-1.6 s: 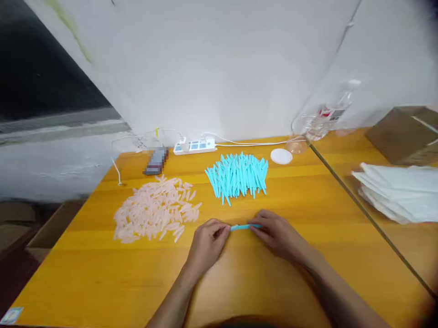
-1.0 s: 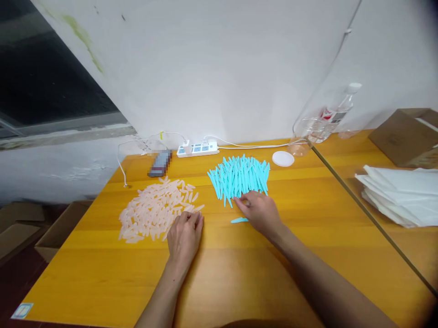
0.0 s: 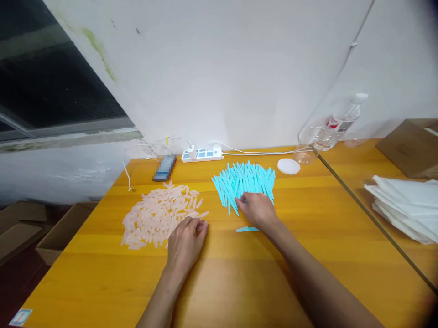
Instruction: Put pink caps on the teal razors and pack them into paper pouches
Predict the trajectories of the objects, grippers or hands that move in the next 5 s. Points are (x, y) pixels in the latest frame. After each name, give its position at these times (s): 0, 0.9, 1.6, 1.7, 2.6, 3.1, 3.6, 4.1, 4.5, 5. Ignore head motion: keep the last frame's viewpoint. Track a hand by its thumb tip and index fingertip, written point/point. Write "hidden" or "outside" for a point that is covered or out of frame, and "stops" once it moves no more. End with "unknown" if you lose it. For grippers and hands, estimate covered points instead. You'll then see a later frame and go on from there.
teal razor: (248, 230) hidden (257, 234) (257, 233) (260, 234) (264, 238) (263, 238) (256, 237) stops
teal razor: hidden hidden hidden hidden hidden hidden hidden (260, 234) (261, 245) (260, 245)
pink razor cap: hidden (213, 237) (226, 222) (229, 224) (241, 235) (242, 235) (241, 239) hidden hidden hidden
pink razor cap: hidden hidden hidden hidden hidden hidden hidden hidden (217, 229) (231, 243)
left hand: (204, 224)/(203, 227) (206, 240)/(209, 244) (222, 223)/(224, 220) (226, 226)/(227, 221) (240, 240)/(244, 233) (241, 240)/(244, 235) (241, 243)/(244, 238) (202, 230)/(205, 225) (219, 232)/(220, 225) (230, 241)/(227, 244)
right hand: (240, 201)/(244, 206) (246, 199)/(248, 202) (259, 232)/(257, 237) (261, 232)/(257, 236) (261, 236)/(256, 236) (262, 201)/(264, 205) (252, 185)/(254, 190) (265, 238)/(264, 245) (262, 244)/(264, 254) (263, 244)/(262, 254)

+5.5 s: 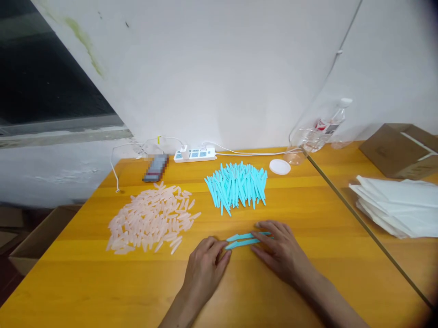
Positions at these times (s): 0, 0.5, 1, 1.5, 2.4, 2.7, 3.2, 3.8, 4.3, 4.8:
teal razor: hidden hidden hidden (248, 219) (241, 227) (242, 234) (248, 236) stops
pink razor cap: hidden hidden hidden (204, 231) (218, 225) (228, 235) hidden hidden hidden hidden
pink razor cap: hidden hidden hidden hidden hidden hidden hidden (197, 217) (205, 218) (214, 219)
left hand: (227, 250)/(230, 248) (199, 238)/(199, 234) (179, 244)/(182, 242) (203, 226)/(206, 222) (214, 227)/(215, 227) (224, 233)/(225, 240) (214, 241)/(214, 243) (194, 219)/(194, 221) (202, 233)/(209, 231) (213, 217)/(208, 215)
right hand: (256, 244)/(251, 235) (261, 199)/(263, 202) (253, 190)/(254, 194) (257, 222)/(257, 227) (251, 228)/(253, 245) (249, 234)/(254, 250) (262, 234)/(262, 238) (241, 189)/(242, 192) (249, 218)/(252, 220) (247, 221)/(246, 234)

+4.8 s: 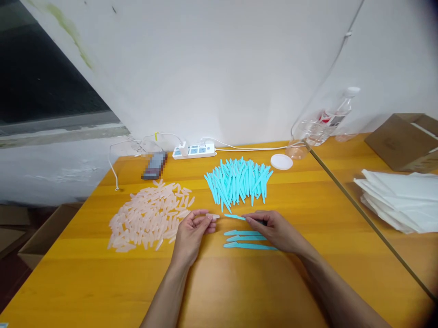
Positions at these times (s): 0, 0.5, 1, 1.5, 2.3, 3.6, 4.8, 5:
teal razor: (242, 219) (242, 229) (247, 234) (247, 238) stops
teal razor: hidden hidden hidden hidden (237, 210) (244, 261) hidden hidden
pink razor cap: (214, 217) (226, 229) hidden hidden hidden hidden hidden hidden
pink razor cap: hidden hidden hidden hidden (207, 209) (230, 261) hidden hidden
left hand: (212, 215)/(207, 213) (228, 230)/(227, 231) (218, 248)/(221, 236) (187, 227)/(190, 226) (201, 211)/(201, 209) (230, 260)/(232, 262) (199, 231)/(200, 227) (202, 224)/(202, 218)
right hand: (247, 219)/(246, 231) (244, 232)/(238, 236) (261, 239)/(260, 242) (236, 186)/(239, 189) (246, 212)/(246, 213) (256, 257)/(255, 265) (243, 183)/(244, 186) (247, 186)/(248, 186)

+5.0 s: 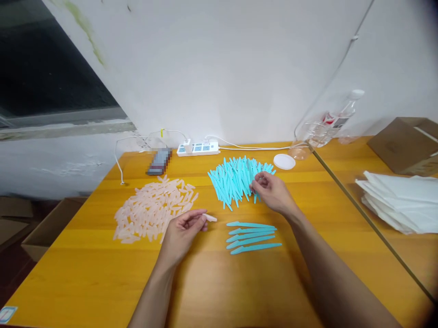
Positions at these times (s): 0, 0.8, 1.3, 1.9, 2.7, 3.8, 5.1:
teal razor: (255, 193) (246, 224) (249, 231) (253, 257) stops
pink razor cap: (211, 218) (219, 219) (229, 226) hidden hidden hidden hidden
pink razor cap: hidden hidden hidden hidden (204, 224) (229, 229) hidden
left hand: (206, 217)/(206, 212) (214, 219)/(213, 216) (225, 231)/(224, 228) (226, 254)/(229, 252) (200, 222)/(204, 221) (224, 231)/(223, 229) (197, 226)/(201, 218)
right hand: (251, 182)/(252, 183) (252, 216)/(254, 232) (253, 225)/(258, 242) (261, 258)/(260, 260) (238, 191)/(238, 194) (260, 232)/(260, 243) (251, 247)/(249, 235)

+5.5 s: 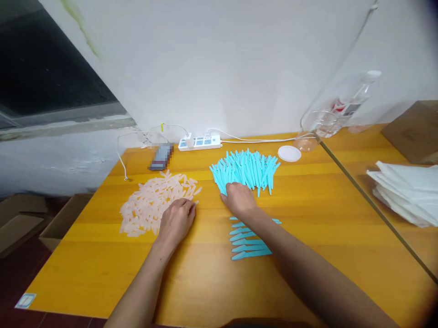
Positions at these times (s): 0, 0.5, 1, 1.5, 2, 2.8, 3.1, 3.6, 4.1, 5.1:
teal razor: (242, 231) (242, 231) (242, 231) (242, 231) (242, 231) (242, 231) (263, 233) (264, 230) (264, 230) (250, 233)
teal razor: hidden (241, 191) (248, 208) (249, 205) (248, 208) (256, 262) (252, 262) (255, 261) stops
pink razor cap: hidden (199, 212) (220, 204) (217, 203) (222, 205) (239, 263) hidden hidden hidden hidden
left hand: (194, 206)/(197, 206) (202, 211)/(202, 208) (218, 203)/(216, 201) (214, 203)/(211, 202) (219, 206)/(216, 205) (236, 268)/(240, 261) (235, 236)/(248, 230) (232, 248)/(253, 241) (231, 248)/(252, 242) (182, 223)/(183, 217)
right hand: (222, 193)/(226, 193) (236, 191)/(237, 194) (264, 209)/(264, 220) (264, 212)/(256, 207) (262, 214)/(255, 209) (276, 264)/(271, 265) (268, 253)/(264, 240) (275, 266)/(271, 250) (274, 266)/(270, 252) (228, 183)/(228, 186)

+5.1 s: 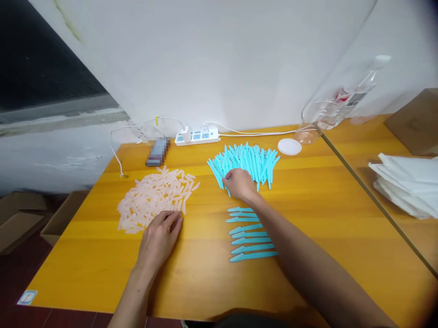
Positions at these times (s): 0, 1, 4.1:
teal razor: (228, 185) (249, 207) hidden
white paper pouch: (411, 173) (411, 173) (376, 224)
left hand: (180, 220)/(181, 213) (214, 204)/(211, 202) (316, 257)/(298, 220)
right hand: (226, 178)/(227, 181) (260, 210)/(261, 217) (330, 277)/(318, 266)

